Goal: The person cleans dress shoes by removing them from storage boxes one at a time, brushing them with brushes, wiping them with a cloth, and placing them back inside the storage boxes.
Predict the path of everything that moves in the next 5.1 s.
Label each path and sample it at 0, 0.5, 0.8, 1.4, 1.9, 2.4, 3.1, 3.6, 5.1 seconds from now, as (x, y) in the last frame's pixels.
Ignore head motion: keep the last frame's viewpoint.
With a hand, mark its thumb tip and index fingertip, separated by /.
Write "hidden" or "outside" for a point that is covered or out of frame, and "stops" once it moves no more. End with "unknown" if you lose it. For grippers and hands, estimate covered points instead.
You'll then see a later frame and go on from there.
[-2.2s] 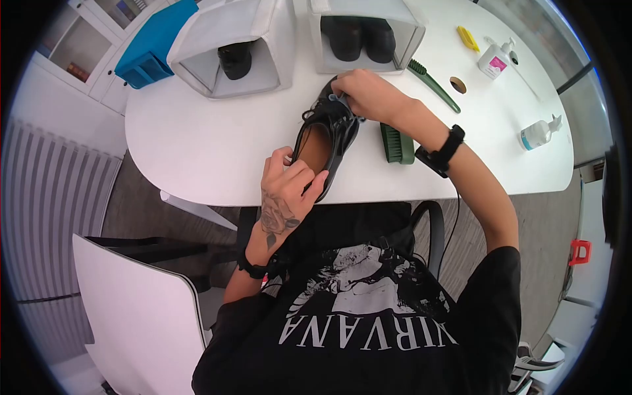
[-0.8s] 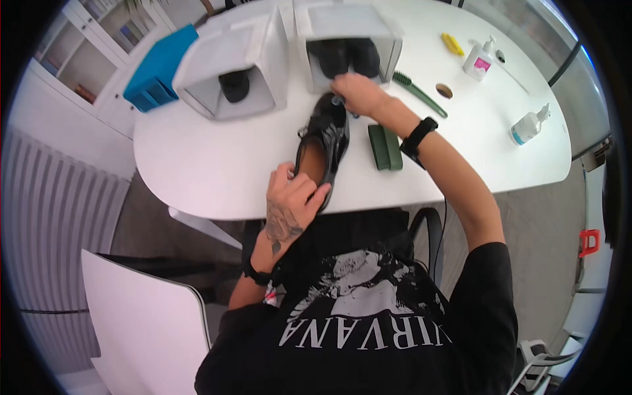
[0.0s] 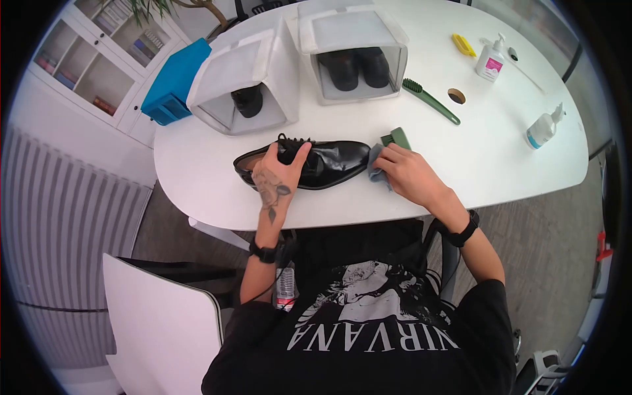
black leather dress shoe: (306, 164) (332, 168) (326, 163) (325, 172) (326, 167) (327, 172) (334, 175) (338, 172) (335, 164)
grey-blue cloth: (377, 165) (396, 158) (334, 189) (388, 192) (334, 183) (410, 211) (357, 164) (346, 176) (327, 175)
green oval scrub brush: (397, 141) (439, 128) stops
left hand: (302, 147)/(287, 155) (328, 154)/(320, 152) (340, 145)/(324, 144) (334, 154)/(320, 144) (334, 156)/(322, 146) (340, 149)/(319, 154) (316, 138)/(311, 156) (328, 138)/(316, 154) (308, 146)/(310, 125)
right hand: (391, 172)/(381, 167) (406, 156)/(389, 144) (351, 197)/(334, 190) (399, 207)/(389, 198) (342, 214)/(344, 211) (427, 214)/(407, 207) (361, 169)/(350, 150) (362, 195)/(349, 185) (348, 202)/(334, 191)

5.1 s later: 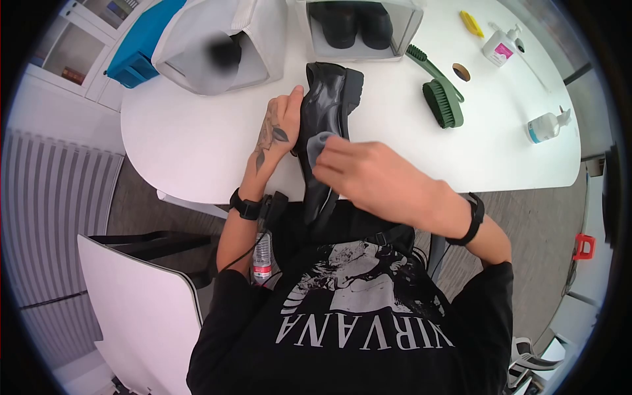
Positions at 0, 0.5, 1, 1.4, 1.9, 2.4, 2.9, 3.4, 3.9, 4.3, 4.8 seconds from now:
black leather dress shoe: (325, 130) (338, 137) (351, 144) (367, 149) (366, 151) (363, 152) (356, 149) (356, 150) (351, 146) (349, 150) (356, 115)
grey-blue cloth: (320, 148) (320, 179) (313, 237) (405, 75) (425, 90) (395, 95) (366, 142) (374, 112) (379, 153) (427, 165) (428, 161)
left hand: (294, 108)/(297, 84) (326, 84)/(304, 108) (349, 88)/(322, 110) (376, 110)/(351, 125) (373, 110)/(350, 128) (368, 109)/(353, 123) (343, 107)/(348, 112) (335, 108)/(338, 122) (345, 121)/(321, 128) (320, 177)/(334, 145) (326, 110)/(337, 113)
right hand: (344, 182)/(328, 169) (338, 219)/(330, 210) (337, 261)/(330, 254) (411, 78)/(405, 65) (423, 100)/(421, 88) (398, 110)/(397, 98) (375, 165)/(362, 149) (372, 144)/(365, 130) (381, 157)/(376, 147) (424, 160)/(424, 148) (429, 160)/(434, 147)

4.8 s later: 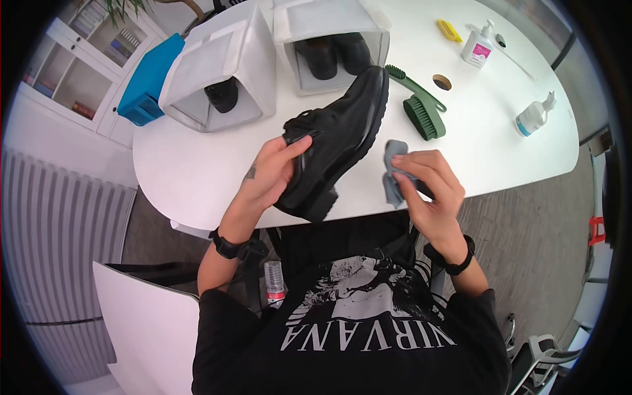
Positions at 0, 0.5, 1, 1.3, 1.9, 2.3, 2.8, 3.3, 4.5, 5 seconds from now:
black leather dress shoe: (335, 141) (333, 155) (341, 151) (328, 150) (336, 152) (339, 149) (338, 142) (341, 141) (344, 153) (363, 144)
grey-blue cloth: (397, 172) (347, 125) (318, 203) (348, 151) (363, 156) (363, 148) (341, 207) (339, 204) (353, 126) (362, 94)
left hand: (307, 140)/(320, 141) (311, 133)/(328, 142) (315, 135)/(329, 144) (300, 138)/(320, 141) (319, 214)/(316, 198) (328, 204)/(322, 194) (319, 186)/(323, 188) (320, 179)/(333, 174) (351, 202)/(336, 202) (373, 202)/(360, 208)
right hand: (399, 171)/(399, 159) (347, 128)/(344, 118) (331, 226)/(318, 215) (346, 161)/(342, 147) (370, 174)/(363, 152) (378, 157)/(366, 140) (351, 231)/(335, 211) (347, 228)/(332, 214) (367, 125)/(355, 119) (374, 92)/(366, 87)

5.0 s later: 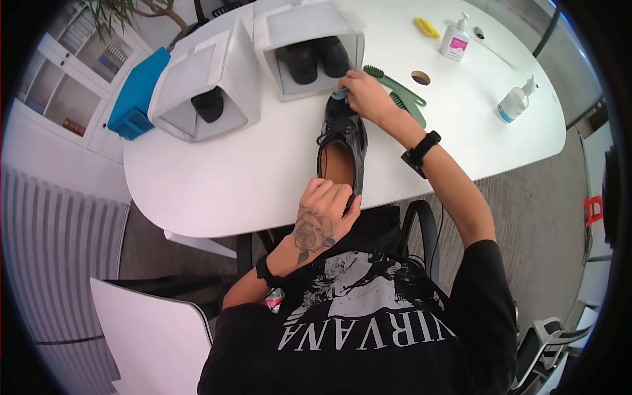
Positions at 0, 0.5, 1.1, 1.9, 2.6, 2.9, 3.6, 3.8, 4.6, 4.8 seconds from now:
black leather dress shoe: (343, 141) (342, 144) (342, 142) (336, 141) (335, 142) (335, 140) (335, 140) (334, 141) (331, 145) (328, 147)
grey-blue cloth: (341, 95) (359, 132) (344, 118) (346, 103) (341, 107) (363, 88) (340, 97) (338, 98) (360, 148) (355, 166)
left hand: (356, 196)/(344, 202) (358, 195)/(347, 200) (359, 195)/(348, 200) (356, 197)/(346, 198) (355, 196)/(343, 199) (356, 197)/(345, 200) (356, 196)/(345, 200) (352, 196)/(341, 200) (344, 197)/(329, 201) (332, 197)/(317, 200)
right hand: (352, 92)/(344, 88) (371, 134)/(362, 128) (355, 121)/(348, 115) (353, 100)/(343, 95) (345, 108)/(334, 104) (366, 88)/(357, 84) (351, 89)/(338, 87) (348, 91)/(335, 88) (366, 151)/(356, 139) (364, 164)/(351, 154)

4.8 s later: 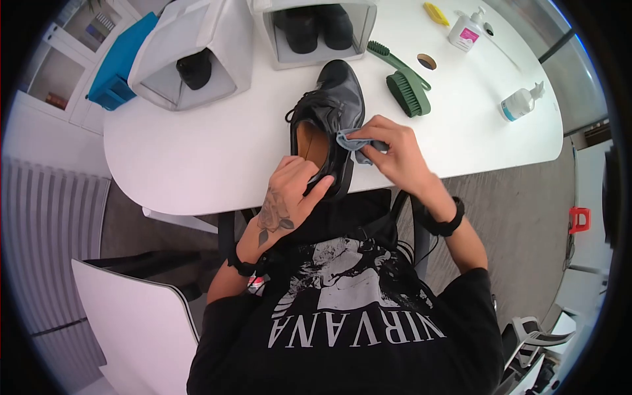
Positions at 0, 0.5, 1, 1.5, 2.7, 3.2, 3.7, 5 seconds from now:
black leather dress shoe: (329, 121) (314, 122) (306, 123) (315, 127) (324, 133) (322, 134) (319, 138) (314, 157)
grey-blue cloth: (357, 145) (314, 163) (310, 184) (312, 220) (355, 188) (357, 187) (359, 187) (331, 212)
left hand: (328, 177)/(312, 181) (282, 169)/(287, 177) (258, 174)/(288, 167) (288, 202)/(306, 176) (299, 206)/(312, 187) (290, 178)/(297, 168) (288, 176)/(292, 173) (284, 195)/(294, 186)
right hand: (366, 145)/(353, 132) (331, 172)/(316, 160) (327, 207)/(309, 191) (332, 236)/(313, 222) (371, 193)/(357, 178) (372, 194)/(358, 180) (373, 193)/(360, 175) (347, 227)/(327, 206)

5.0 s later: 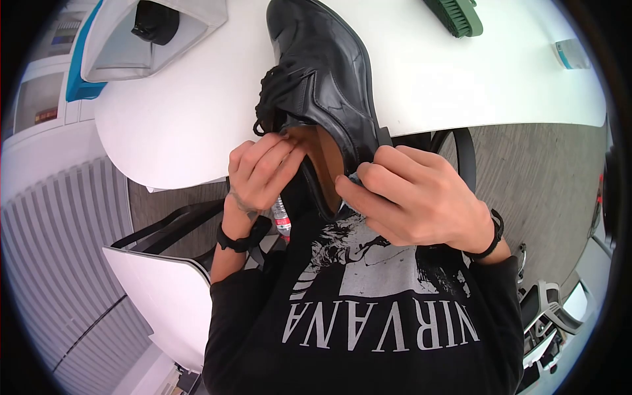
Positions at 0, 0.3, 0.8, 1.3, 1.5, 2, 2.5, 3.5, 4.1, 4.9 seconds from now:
black leather dress shoe: (324, 99) (328, 102) (334, 100) (343, 95) (347, 90) (348, 87) (444, 69) (361, 60) (362, 64) (297, 75)
grey-blue cloth: (355, 185) (377, 187) (413, 169) (435, 151) (450, 143) (453, 141) (590, 112) (411, 30) (534, 44) (548, 64)
green oval scrub brush: (456, 13) (456, 13) (456, 13) (456, 13) (456, 13) (456, 13) (456, 13) (456, 13) (456, 13) (426, 4)
left hand: (291, 154)/(300, 143) (293, 147)/(301, 140) (300, 146)/(307, 143) (313, 136)/(320, 136) (331, 135)/(337, 132) (341, 140)/(346, 134) (381, 120)/(355, 102) (309, 4)/(329, 25) (334, 87)/(320, 65) (296, 92)/(283, 82)
right hand: (380, 203)/(349, 179) (388, 196)/(370, 171) (417, 181)/(399, 151) (429, 154)/(410, 133) (442, 144)/(423, 126) (451, 138)/(429, 123) unknown

